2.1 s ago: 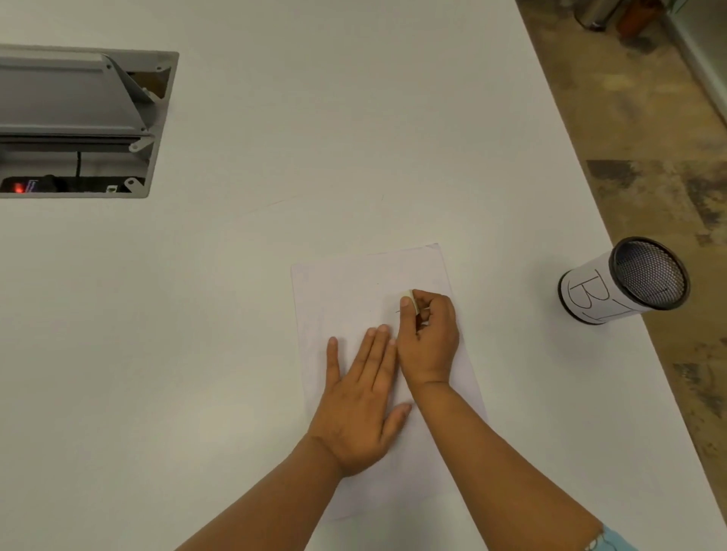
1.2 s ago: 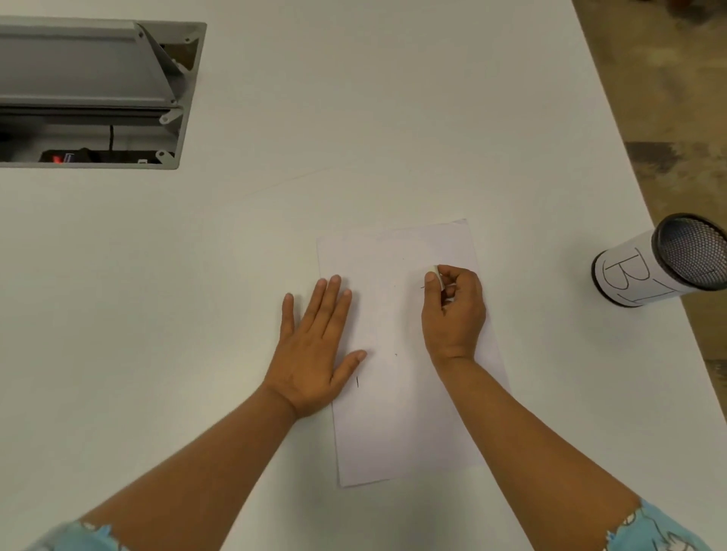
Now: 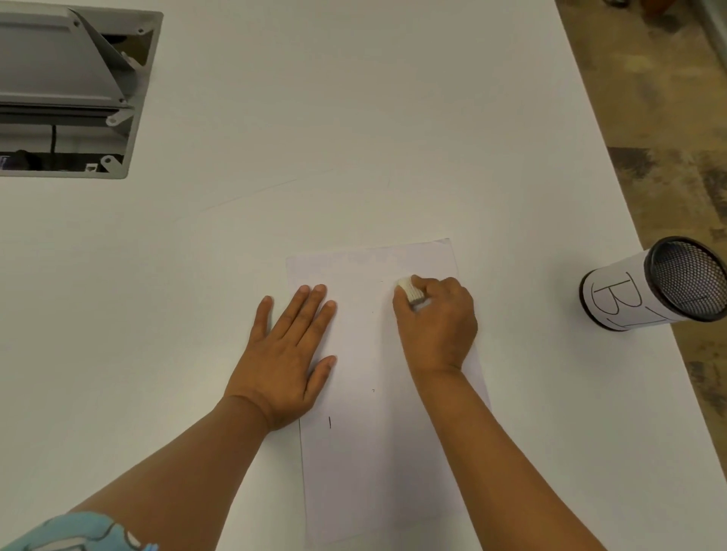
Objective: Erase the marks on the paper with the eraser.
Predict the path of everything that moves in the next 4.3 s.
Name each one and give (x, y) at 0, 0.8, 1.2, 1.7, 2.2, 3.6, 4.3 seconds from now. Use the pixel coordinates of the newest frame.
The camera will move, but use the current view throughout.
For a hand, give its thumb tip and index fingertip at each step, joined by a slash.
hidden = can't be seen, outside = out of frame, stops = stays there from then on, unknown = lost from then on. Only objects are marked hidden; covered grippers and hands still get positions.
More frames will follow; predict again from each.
white eraser: (410, 290) (394, 293) (436, 287) (430, 357) (406, 363) (422, 346) (471, 410)
left hand: (329, 350)/(325, 299) (331, 351)/(328, 298) (328, 351)/(326, 297) (340, 361)/(318, 290) (355, 411)/(306, 283) (353, 413)/(307, 284) (350, 365)/(328, 314)
right hand: (396, 289)/(410, 283) (385, 292)/(395, 290) (429, 284)/(439, 282) (424, 355)/(433, 341) (389, 366)/(403, 351) (409, 346)/(424, 335) (485, 406)/(455, 400)

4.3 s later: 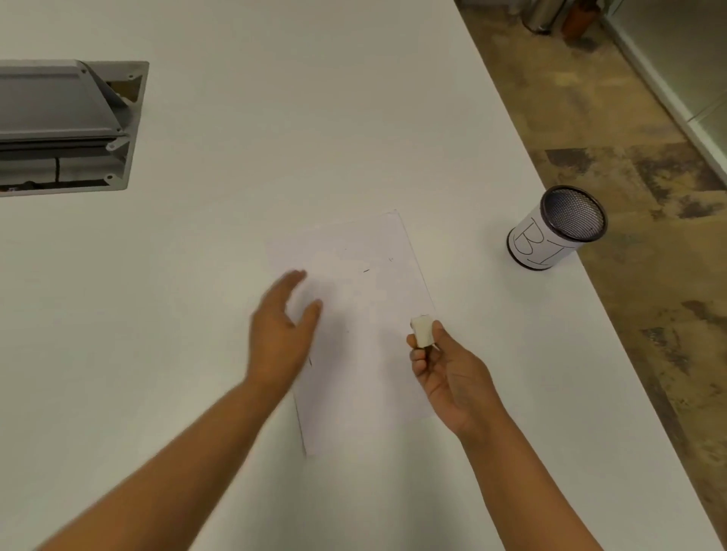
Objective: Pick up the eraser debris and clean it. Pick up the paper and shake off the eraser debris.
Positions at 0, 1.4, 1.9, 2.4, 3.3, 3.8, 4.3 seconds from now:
white eraser: (423, 331) (397, 336) (392, 361) hidden hidden hidden hidden
left hand: (322, 302)/(301, 266) (387, 330)/(391, 314) (379, 347)/(391, 339) (272, 380)/(272, 396) (326, 387)/(281, 377) (331, 377)/(295, 380) (337, 389)/(290, 377)
right hand: (432, 324)/(410, 326) (403, 332)/(403, 334) (379, 358)/(385, 350) (436, 368)/(476, 339) (426, 374)/(463, 336) (420, 381)/(460, 342) (424, 381)/(460, 338)

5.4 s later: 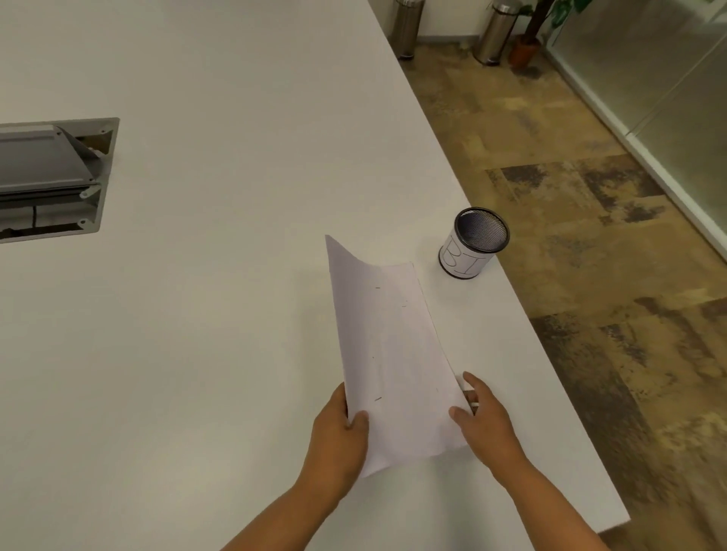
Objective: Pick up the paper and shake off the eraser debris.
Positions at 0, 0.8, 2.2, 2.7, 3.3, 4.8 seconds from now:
white paper sheets: (392, 354) (429, 340) (384, 291) (390, 344) (369, 332) (200, 371)
left hand: (360, 408)/(368, 375) (406, 385)/(405, 329) (359, 349)/(381, 336) (341, 375)/(368, 347) (323, 383)/(343, 341) (180, 450)/(163, 431)
right hand: (451, 407)/(461, 372) (471, 367)/(465, 353) (380, 330)/(373, 295) (376, 289)/(389, 262) (367, 295)/(383, 267) (366, 480)/(368, 455)

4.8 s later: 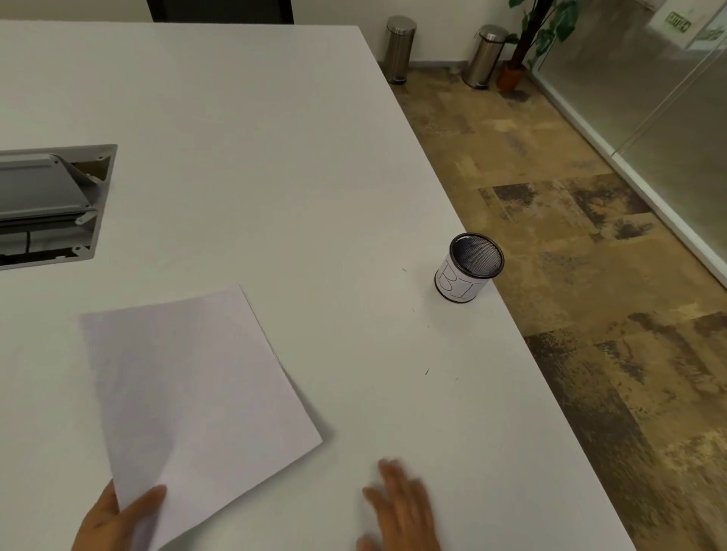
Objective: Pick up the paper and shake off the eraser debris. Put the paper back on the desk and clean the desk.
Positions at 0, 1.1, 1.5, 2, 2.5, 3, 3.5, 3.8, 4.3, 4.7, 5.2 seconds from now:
white eraser: hidden hidden hidden hidden hidden (181, 404) (169, 408) (161, 411) stops
white paper sheets: (191, 403) (129, 413) (260, 389) (285, 378) stops
left hand: (168, 490)/(151, 468) (106, 506)/(94, 487) (218, 459)/(214, 429) (255, 447)/(206, 441) (305, 409)/(307, 374) (201, 400)/(186, 393) (239, 405)/(208, 381) (378, 441)/(355, 390) (375, 445)/(350, 396) (375, 442)/(352, 388) (372, 440)/(351, 389)
right hand: (363, 518)/(364, 490) (250, 437)/(250, 398) (375, 359)/(403, 331) (428, 421)/(472, 401) (428, 420)/(469, 399) (431, 443)/(464, 408) (427, 442)/(455, 407) (402, 380)/(432, 351) (350, 270)/(375, 247) (377, 312)/(427, 299) (461, 335)/(503, 326)

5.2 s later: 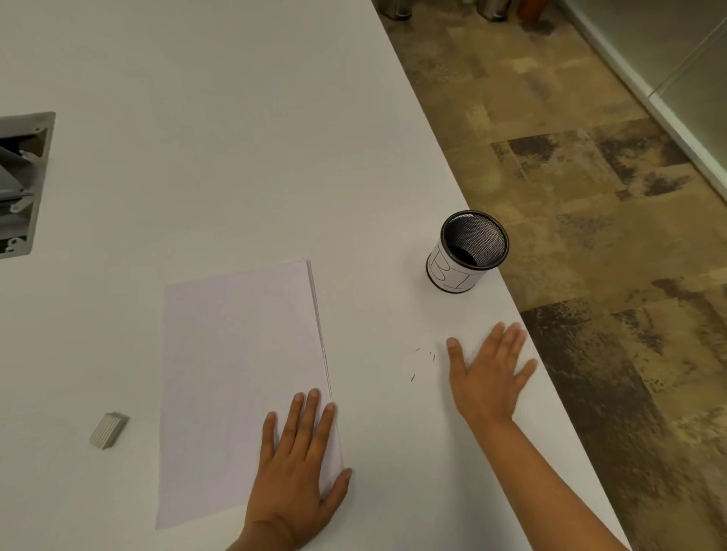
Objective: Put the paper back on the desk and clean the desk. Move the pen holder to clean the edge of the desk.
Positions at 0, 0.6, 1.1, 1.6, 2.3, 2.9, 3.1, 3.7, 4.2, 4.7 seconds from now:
left hand: (346, 461)/(325, 399) (345, 460)/(325, 400) (347, 460)/(327, 401) (345, 461)/(325, 401) (345, 461)/(324, 401) (347, 458)/(324, 401) (347, 460)/(324, 400) (348, 462)/(325, 403) (346, 463)/(324, 403) (448, 431)/(384, 372)
right hand: (454, 336)/(505, 322) (418, 403)/(488, 373) (386, 366)/(424, 327) (373, 400)/(364, 345) (362, 359)/(383, 308) (360, 351)/(409, 312) (326, 359)/(354, 312) (358, 357)/(404, 320) (438, 313)/(506, 298) (432, 262)/(510, 220)

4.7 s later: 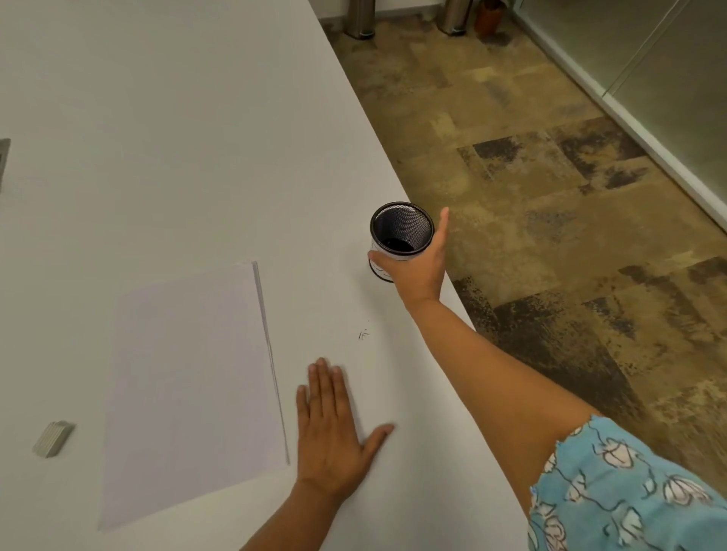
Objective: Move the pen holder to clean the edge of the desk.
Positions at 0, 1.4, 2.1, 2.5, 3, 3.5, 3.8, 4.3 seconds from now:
black mesh pen holder with white label: (400, 240) (469, 284) (478, 299) (477, 303) (481, 305) (481, 308) (483, 306) (475, 296)
left hand: (388, 412)/(328, 361) (536, 310)/(500, 267) (505, 295)/(454, 262) (448, 284)/(410, 247) (454, 302)/(402, 275) (476, 284)/(451, 245) (353, 259)/(310, 242) (523, 322)/(510, 283)
right hand: (367, 253)/(438, 209) (496, 289)/(510, 275) (477, 303)/(503, 270) (464, 319)/(507, 272) (464, 321)/(512, 272) (468, 323)/(511, 277) (462, 324)/(515, 272) (481, 310)/(515, 274)

